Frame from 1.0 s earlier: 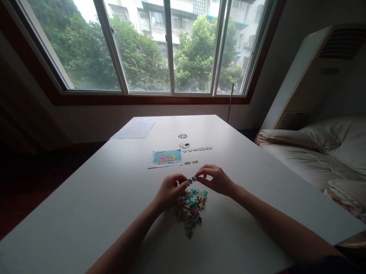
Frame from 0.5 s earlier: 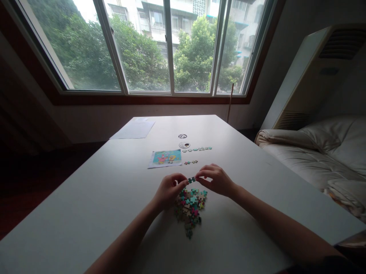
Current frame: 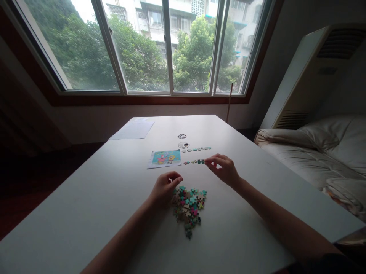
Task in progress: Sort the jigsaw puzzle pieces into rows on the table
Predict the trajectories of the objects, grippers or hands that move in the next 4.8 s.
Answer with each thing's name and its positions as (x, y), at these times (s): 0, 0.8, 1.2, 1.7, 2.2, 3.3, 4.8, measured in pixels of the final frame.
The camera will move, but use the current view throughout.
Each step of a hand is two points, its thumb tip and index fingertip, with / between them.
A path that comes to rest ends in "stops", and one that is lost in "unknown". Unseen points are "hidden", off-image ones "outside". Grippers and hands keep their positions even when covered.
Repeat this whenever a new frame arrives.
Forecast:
left hand: (182, 178)/(182, 182) (182, 178)/(182, 182) (182, 178)/(183, 182) (182, 178)/(182, 182) (182, 178)/(183, 182) (182, 178)/(183, 182) (188, 185)/(189, 187)
right hand: (207, 163)/(206, 163) (208, 163)/(206, 163) (208, 160)/(207, 160) (208, 161)/(205, 160) (204, 165)/(201, 163) (205, 165)/(200, 161) (198, 188)/(197, 186)

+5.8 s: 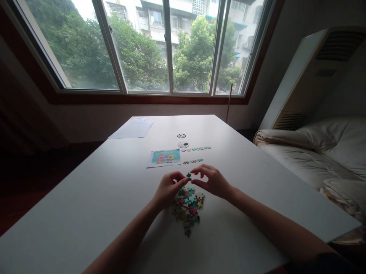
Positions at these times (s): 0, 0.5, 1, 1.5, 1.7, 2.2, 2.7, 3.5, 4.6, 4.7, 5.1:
green jigsaw piece: (189, 176) (189, 176) (201, 160) (202, 160) (202, 160) (201, 160) (213, 144) (211, 146) stops
left hand: (189, 179)/(186, 184) (188, 179)/(186, 183) (183, 178)/(182, 182) (183, 178)/(181, 182) (183, 179)/(182, 183) (183, 179)/(182, 184) (183, 179)/(182, 184) (183, 179)/(182, 184) (183, 179)/(182, 184) (183, 179)/(182, 184) (181, 183)/(181, 186)
right hand: (192, 183)/(192, 175) (193, 182)/(193, 175) (205, 166)/(204, 159) (206, 165)/(205, 159) (206, 165)/(204, 159) (205, 166)/(203, 159) (214, 147)/(214, 145) (213, 149)/(213, 147) (204, 155)/(203, 154) (201, 166)/(200, 165) (204, 205)/(197, 193)

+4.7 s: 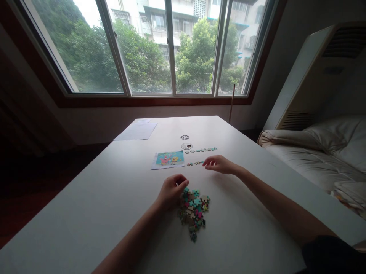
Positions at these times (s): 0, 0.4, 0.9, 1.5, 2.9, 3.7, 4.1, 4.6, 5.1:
pinkish jigsaw piece: hidden hidden (203, 198) (200, 184) (196, 183) (205, 168) (208, 164) (206, 164) (211, 159)
left hand: (188, 181)/(187, 186) (186, 185)/(186, 189) (189, 187)/(189, 191) (195, 189)/(195, 191) (193, 183)/(192, 187) (187, 179)/(186, 182) stops
right hand: (206, 168)/(204, 167) (210, 208)/(202, 196) (207, 202)/(201, 198) (201, 183)/(199, 184) (201, 185)/(198, 184) (210, 171)/(208, 170) (213, 167)/(211, 166) (212, 165)/(210, 165) (213, 159)/(213, 160)

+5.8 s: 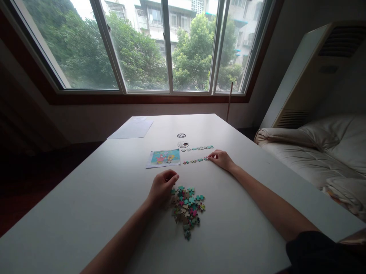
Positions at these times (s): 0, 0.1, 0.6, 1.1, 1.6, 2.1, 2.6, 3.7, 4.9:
green jigsaw piece: hidden hidden hidden hidden (192, 189) (192, 190) (190, 181) (190, 182) (203, 161)
left hand: (178, 176)/(178, 180) (178, 176)/(178, 180) (178, 176)/(178, 180) (178, 176)/(178, 180) (180, 179)/(179, 183) (182, 184)/(183, 187) (187, 183)/(187, 185) (188, 181)/(187, 185) (179, 178)/(179, 181)
right hand: (209, 158)/(208, 158) (209, 158)/(208, 158) (210, 158)/(209, 158) (210, 157)/(209, 158) (195, 192)/(191, 188) (197, 193)/(191, 190) (193, 183)/(193, 182) (194, 188)/(192, 181) (207, 166)/(205, 160)

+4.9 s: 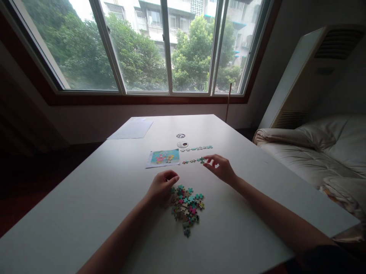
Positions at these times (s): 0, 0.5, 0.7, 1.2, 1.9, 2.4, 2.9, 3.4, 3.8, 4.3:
green jigsaw piece: (202, 160) (215, 146) stops
teal jigsaw piece with two tabs: hidden (199, 196) (199, 196) (199, 196) (199, 196) (198, 194) (195, 182) (192, 183) (191, 179) (192, 177)
left hand: (179, 177)/(178, 180) (178, 177)/(177, 180) (178, 177)/(177, 180) (178, 177)/(177, 180) (178, 178)/(179, 181) (180, 188)/(189, 189) (185, 185)/(190, 187) (188, 184)/(189, 186) (186, 180)/(186, 183) (186, 180)/(186, 183)
right hand: (206, 165)/(204, 159) (216, 148)/(217, 146) (215, 148)/(215, 146) (215, 148)/(215, 146) (204, 161)/(201, 160) (201, 197)/(197, 192) (198, 183)/(196, 182) (194, 184)/(192, 179) (197, 178)/(195, 175) (199, 176)/(197, 178)

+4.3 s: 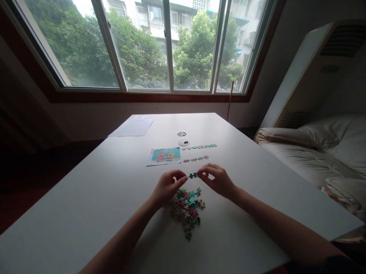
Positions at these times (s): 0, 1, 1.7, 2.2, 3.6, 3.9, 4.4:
teal jigsaw piece with two tabs: (193, 176) (205, 159) (214, 155) stops
olive green jigsaw piece: hidden hidden hidden hidden (176, 186) (176, 184) (185, 179)
left hand: (187, 178)/(187, 181) (182, 176)/(182, 179) (182, 176)/(181, 179) (182, 176)/(181, 179) (175, 186)/(177, 188) (174, 186)/(175, 185) (186, 178)/(185, 178)
right hand: (200, 175)/(198, 176) (212, 161)/(210, 161) (217, 155)/(216, 156) (214, 156)/(212, 156) (199, 177)/(196, 179) (198, 179)/(195, 180) (195, 181)/(192, 179)

